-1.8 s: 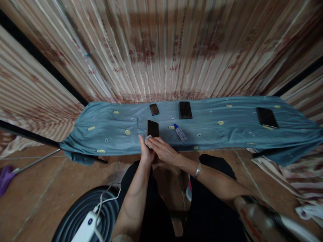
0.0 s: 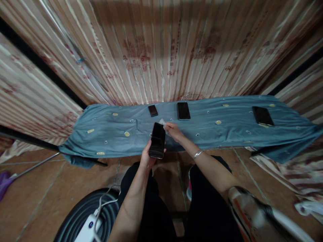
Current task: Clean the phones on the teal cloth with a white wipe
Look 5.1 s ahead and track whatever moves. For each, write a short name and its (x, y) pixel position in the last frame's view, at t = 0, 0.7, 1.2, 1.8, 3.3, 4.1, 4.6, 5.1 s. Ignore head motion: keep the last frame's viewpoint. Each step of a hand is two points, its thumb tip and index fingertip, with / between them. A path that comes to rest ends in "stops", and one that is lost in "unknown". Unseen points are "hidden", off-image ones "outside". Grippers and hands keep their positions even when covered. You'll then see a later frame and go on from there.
black smartphone with orange edges: (157, 141) (153, 137) (152, 136) (150, 136) hidden (155, 133) (156, 129) (164, 125)
white wipe: (163, 123) (161, 138) (160, 149) (164, 138) (162, 145) (163, 146) (157, 141) (160, 131)
right hand: (163, 126)/(164, 129) (155, 132)/(158, 134) (152, 141)/(156, 146) (165, 140)/(164, 143) (162, 144)/(155, 143) (165, 147)/(160, 147) (161, 144)/(153, 140) (167, 137)/(159, 130)

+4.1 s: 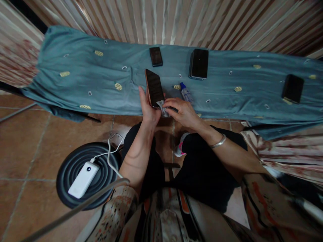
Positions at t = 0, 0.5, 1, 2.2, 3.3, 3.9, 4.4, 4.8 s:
black smartphone with orange edges: (154, 89) (157, 84) (168, 80) (176, 90) (165, 97) (167, 98) (164, 96) (158, 93)
white wipe: (163, 108) (156, 101) (163, 88) (182, 89) (159, 88) (172, 87) (175, 85) (164, 93)
left hand: (139, 87)/(154, 84) (146, 86)/(161, 86) (165, 88)/(170, 84) (186, 100)/(178, 87) (164, 92)/(165, 88) (168, 98)/(166, 92) (158, 91)/(164, 90) (153, 92)/(161, 88)
right hand: (165, 110)/(160, 109) (161, 105)/(152, 99) (171, 96)/(162, 85) (185, 80)/(181, 72) (166, 98)/(155, 89) (173, 82)/(167, 75) (171, 80)/(169, 84) (162, 90)/(162, 93)

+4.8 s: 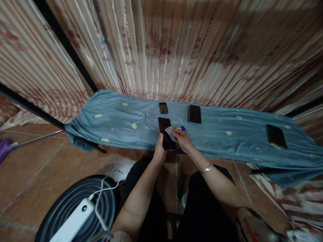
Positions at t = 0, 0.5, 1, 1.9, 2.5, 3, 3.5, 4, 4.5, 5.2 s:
black smartphone with orange edges: (166, 133) (161, 132) (161, 132) (167, 132) (170, 132) (166, 135) (170, 133) (176, 138) (174, 140) (169, 136)
white wipe: (171, 133) (168, 141) (176, 145) (165, 142) (167, 134) (169, 136) (173, 130) (176, 126) (183, 131) (171, 128)
left hand: (162, 133)/(168, 130) (156, 131)/(163, 130) (152, 131)/(164, 129) unknown
right hand: (169, 131)/(169, 133) (166, 140)/(164, 142) (178, 143)/(172, 138) (168, 148)/(159, 142) (171, 143)/(163, 133) (174, 142)/(165, 132) (170, 142)/(161, 135) (179, 130)/(173, 124) (182, 126)/(178, 124) (172, 128)/(173, 129)

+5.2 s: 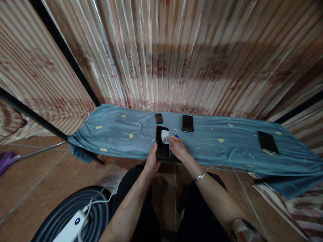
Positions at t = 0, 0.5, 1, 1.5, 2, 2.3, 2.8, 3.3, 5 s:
black smartphone with orange edges: (163, 145) (155, 140) (155, 139) (161, 140) (159, 139) (158, 137) (165, 144) (167, 146) (166, 147)
white wipe: (165, 136) (160, 152) (173, 153) (169, 148) (156, 155) (157, 156) (160, 148) (163, 144) (173, 142)
left hand: (157, 141)/(163, 139) (148, 139)/(156, 139) (145, 136)/(153, 134) (156, 139)/(161, 136) (156, 142)/(158, 141) (156, 142)/(157, 140) (157, 142)/(166, 142) (165, 146)/(167, 145) (161, 144)/(168, 145)
right hand: (166, 137)/(166, 138) (159, 150)/(158, 153) (172, 152)/(170, 152) (170, 149)/(165, 142) (161, 159)/(153, 148) (160, 158)/(153, 146) (163, 151)/(156, 144) (167, 145)/(160, 141) (172, 135)/(171, 139)

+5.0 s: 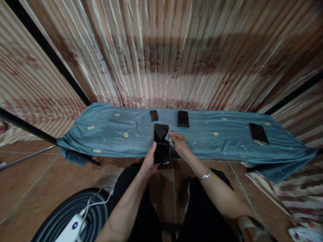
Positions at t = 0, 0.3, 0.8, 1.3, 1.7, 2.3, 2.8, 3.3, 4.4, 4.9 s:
black smartphone with orange edges: (161, 144) (156, 141) (149, 140) (149, 138) (149, 137) (147, 136) (150, 139) (156, 142) (165, 148) (167, 143)
white wipe: (169, 138) (165, 144) (163, 155) (162, 153) (161, 151) (159, 156) (151, 157) (156, 146) (174, 139) (177, 136)
left hand: (157, 141)/(164, 142) (151, 138)/(159, 138) (142, 137)/(154, 137) (142, 137)/(152, 137) (148, 136)/(149, 134) (150, 137)/(146, 134) (146, 137)/(155, 141) (152, 141)/(158, 141) (164, 148)/(167, 143) (164, 143)/(167, 143)
right hand: (168, 132)/(166, 136) (162, 138)/(162, 144) (159, 148)/(156, 152) unknown

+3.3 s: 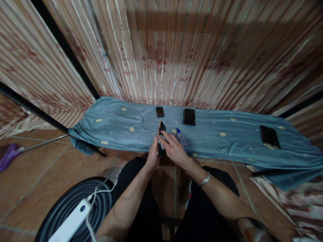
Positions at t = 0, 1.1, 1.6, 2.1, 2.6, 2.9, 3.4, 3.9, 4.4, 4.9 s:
black smartphone with orange edges: (161, 137) (170, 144) (172, 139) (164, 136) (159, 134) (163, 137) (175, 142) (173, 144) (167, 136) (164, 137)
white wipe: (161, 142) (179, 136) (182, 133) (177, 146) (170, 160) (179, 142) (182, 130) (170, 136) (161, 149) (161, 158)
left hand: (157, 136)/(164, 136) (169, 143)/(172, 140) (169, 138)/(172, 139) (159, 134)/(162, 136) (154, 135)/(160, 132) (158, 136)/(163, 134) (170, 140)/(177, 140) (165, 136)/(175, 136) (156, 135)/(167, 137) (152, 134)/(167, 133)
right hand: (165, 144)/(155, 136) (176, 128)/(175, 131) (178, 129)/(180, 134) unknown

